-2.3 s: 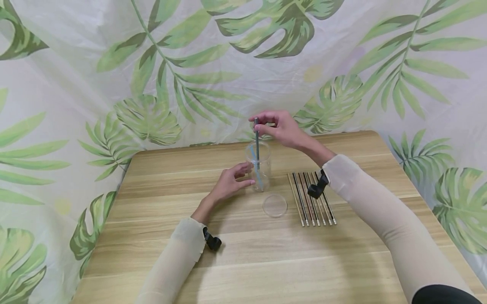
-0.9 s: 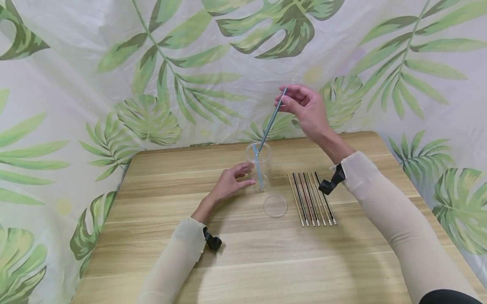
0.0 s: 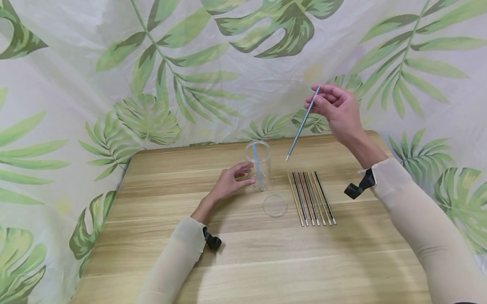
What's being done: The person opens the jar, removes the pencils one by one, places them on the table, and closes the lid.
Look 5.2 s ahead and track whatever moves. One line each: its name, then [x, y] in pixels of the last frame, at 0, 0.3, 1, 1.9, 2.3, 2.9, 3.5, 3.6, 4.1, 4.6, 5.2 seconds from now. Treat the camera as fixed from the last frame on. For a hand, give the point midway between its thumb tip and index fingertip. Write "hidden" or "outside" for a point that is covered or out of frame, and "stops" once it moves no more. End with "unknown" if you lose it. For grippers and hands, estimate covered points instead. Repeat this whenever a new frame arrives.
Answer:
dark teal pencil: [303, 123] [311, 132] [321, 154] [333, 185] [333, 191] [331, 194] [330, 196] stops
right hand: [302, 95] [307, 104] [310, 127] [317, 159] [317, 165] [313, 170] [311, 173] stops

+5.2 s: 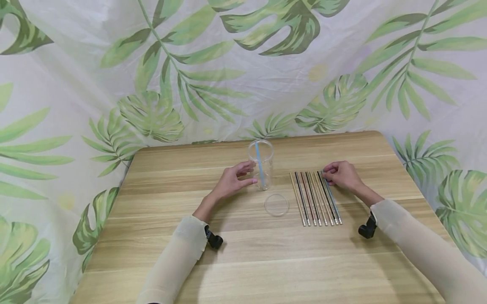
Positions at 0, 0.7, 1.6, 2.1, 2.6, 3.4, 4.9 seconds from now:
right hand: [313, 173] [314, 158] [290, 143] [271, 142] [257, 142] [248, 147] [243, 154]

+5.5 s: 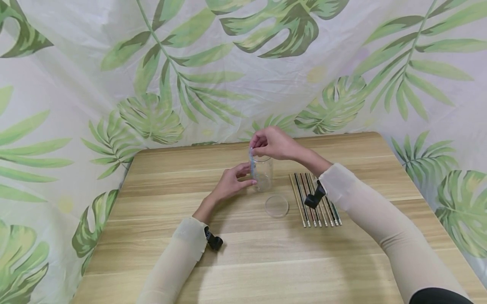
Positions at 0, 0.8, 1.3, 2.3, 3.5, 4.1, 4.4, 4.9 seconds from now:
light blue pencil: [253, 168] [257, 164] [259, 158] [273, 135] [316, 138] [332, 168] [337, 179] [341, 193]
right hand: [243, 152] [244, 147] [248, 141] [270, 111] [314, 108] [320, 140] [321, 154] [325, 167]

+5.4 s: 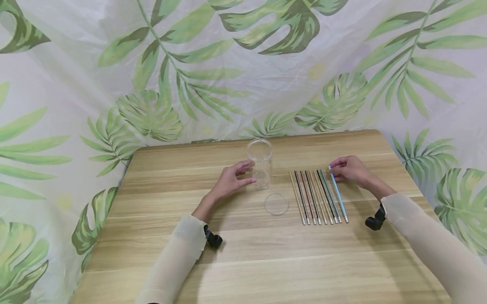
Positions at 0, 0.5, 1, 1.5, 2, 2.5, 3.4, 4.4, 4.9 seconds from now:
clear round jar lid: [277, 203] [277, 203] [277, 203] [277, 203] [277, 203] [277, 203] [276, 203] [290, 178] [290, 160]
right hand: [319, 169] [318, 171] [318, 171] [313, 167] [292, 177] [276, 194] [268, 203] [282, 178] [282, 162]

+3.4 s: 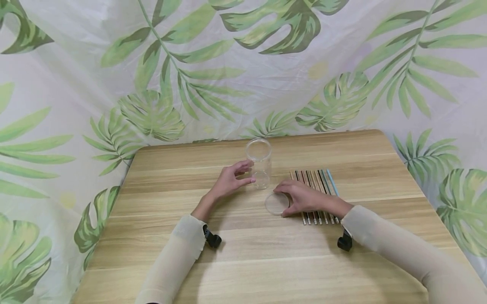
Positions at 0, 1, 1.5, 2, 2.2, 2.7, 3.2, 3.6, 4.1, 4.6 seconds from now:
clear round jar lid: [277, 203] [291, 177] [291, 160] [279, 146] [272, 144] [263, 145] [260, 148] stops
right hand: [268, 203] [283, 178] [283, 161] [270, 148] [265, 145] [256, 146] stops

